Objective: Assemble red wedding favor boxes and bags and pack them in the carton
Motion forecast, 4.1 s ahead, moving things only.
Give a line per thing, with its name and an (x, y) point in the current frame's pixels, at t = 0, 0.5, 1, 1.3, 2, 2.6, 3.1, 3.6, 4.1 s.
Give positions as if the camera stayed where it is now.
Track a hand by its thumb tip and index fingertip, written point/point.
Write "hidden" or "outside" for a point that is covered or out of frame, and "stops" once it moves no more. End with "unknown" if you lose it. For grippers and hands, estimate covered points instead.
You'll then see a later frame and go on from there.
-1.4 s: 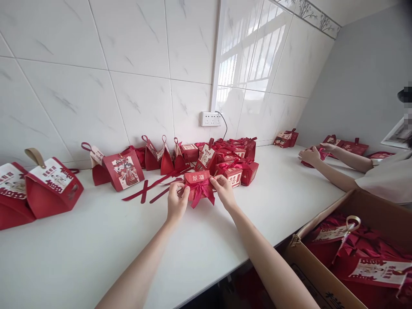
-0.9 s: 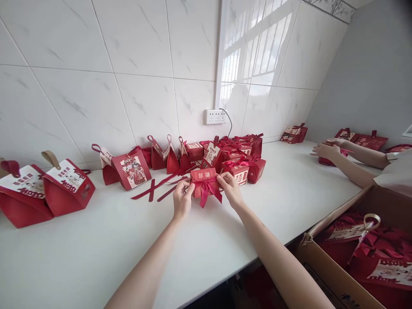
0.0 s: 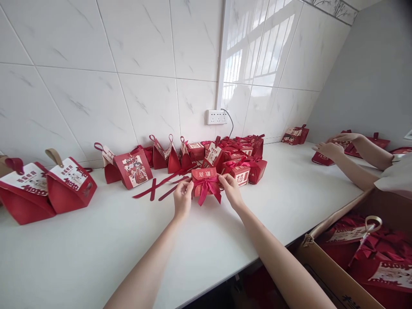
red favor box with ribbon bow: (205, 183) (200, 185) (203, 188) (213, 178) (202, 185) (204, 186) (208, 179) (208, 182) (205, 185)
left hand: (192, 182)/(192, 188) (184, 182)/(185, 182) (182, 183)/(183, 184) (168, 186)/(170, 186) (167, 182)/(176, 178) (192, 184)/(191, 187) (211, 192)/(210, 195) (190, 182)/(190, 185) (169, 188)/(172, 192)
right hand: (220, 175)/(221, 183) (206, 196)/(211, 170) (206, 195)/(209, 176) (224, 174)/(207, 181) (202, 202)/(217, 168) (206, 195)/(217, 169) (209, 188)/(228, 167) (205, 193)/(223, 168) (205, 196)/(220, 169)

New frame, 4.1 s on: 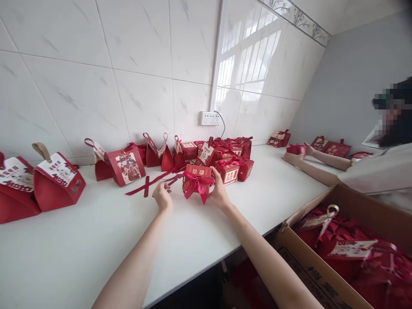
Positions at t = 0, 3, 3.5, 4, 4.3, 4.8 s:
red favor box with ribbon bow: (198, 182) (342, 238) (314, 243) (308, 239) (304, 237) (309, 238)
right hand: (198, 192)/(212, 167) (344, 260)/(370, 227) (331, 260)/(326, 259) unknown

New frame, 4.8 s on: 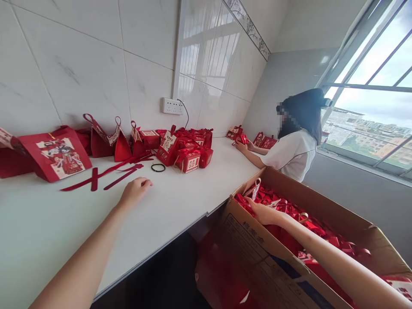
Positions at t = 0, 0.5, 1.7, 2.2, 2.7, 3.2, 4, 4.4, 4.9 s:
red favor box with bow and rope handle: (189, 160) (189, 160) (146, 166) (124, 185) (125, 190) (131, 191) (132, 180) (128, 181) (133, 179)
left hand: (149, 183)/(151, 188) (148, 184)/(150, 191) (121, 182)/(127, 183) (82, 184)/(95, 182) (103, 182)/(108, 178) (117, 194)/(115, 173) (115, 186)/(106, 193) (110, 185)/(102, 196) (118, 186)/(110, 194)
right hand: (249, 216)/(242, 197) (206, 189)/(204, 181) (161, 156)/(145, 162) unknown

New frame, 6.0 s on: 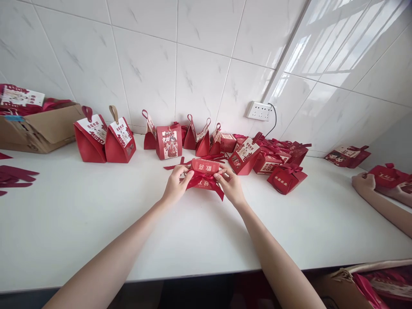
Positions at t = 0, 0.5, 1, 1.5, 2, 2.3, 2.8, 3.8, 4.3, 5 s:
left hand: (192, 171)/(189, 178) (190, 171)/(188, 177) (191, 172)/(186, 181) (199, 178)/(189, 164) (201, 185)/(192, 156) (201, 185)/(194, 157) (205, 182)/(194, 164) (204, 180)/(192, 166) unknown
right hand: (215, 173)/(218, 178) (218, 170)/(220, 177) (220, 168)/(219, 176) (218, 169)/(220, 177) (218, 169)/(220, 176) (211, 178)/(218, 166) (207, 179)/(217, 167) (216, 172)/(219, 181) (211, 184)/(216, 190) (207, 199)/(218, 205)

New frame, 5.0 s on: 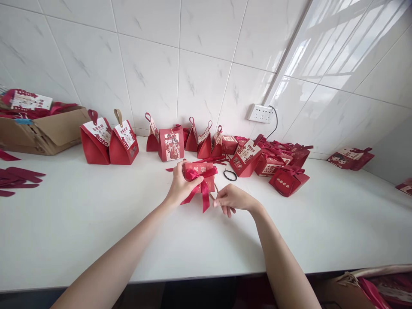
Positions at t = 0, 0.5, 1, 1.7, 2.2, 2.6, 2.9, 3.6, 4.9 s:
left hand: (202, 177)/(190, 164) (205, 179)/(191, 162) (196, 173)/(189, 171) (194, 171)/(189, 177) (195, 172)/(189, 174) (196, 173)/(195, 173) (195, 172)/(193, 172) (192, 171)/(191, 171) (193, 171)/(189, 168)
right hand: (209, 201)/(220, 207) (216, 174)/(219, 182) stops

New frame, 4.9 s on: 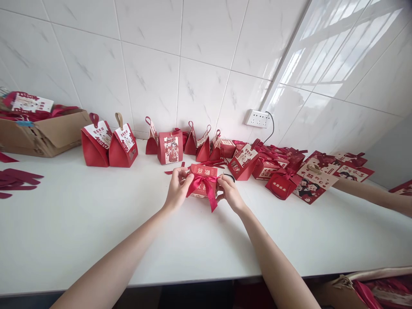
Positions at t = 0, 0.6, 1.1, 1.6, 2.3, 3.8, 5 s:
left hand: (192, 174)/(187, 171) (205, 189)/(199, 165) (209, 193)/(200, 166) (202, 181)/(190, 166) (202, 180)/(189, 169) (199, 178)/(186, 167) (204, 184)/(190, 164)
right hand: (217, 178)/(217, 184) (221, 174)/(217, 182) (204, 189)/(212, 174) (200, 196)/(207, 174) (199, 199)/(207, 170) (203, 200)/(206, 208) (210, 189)/(208, 171)

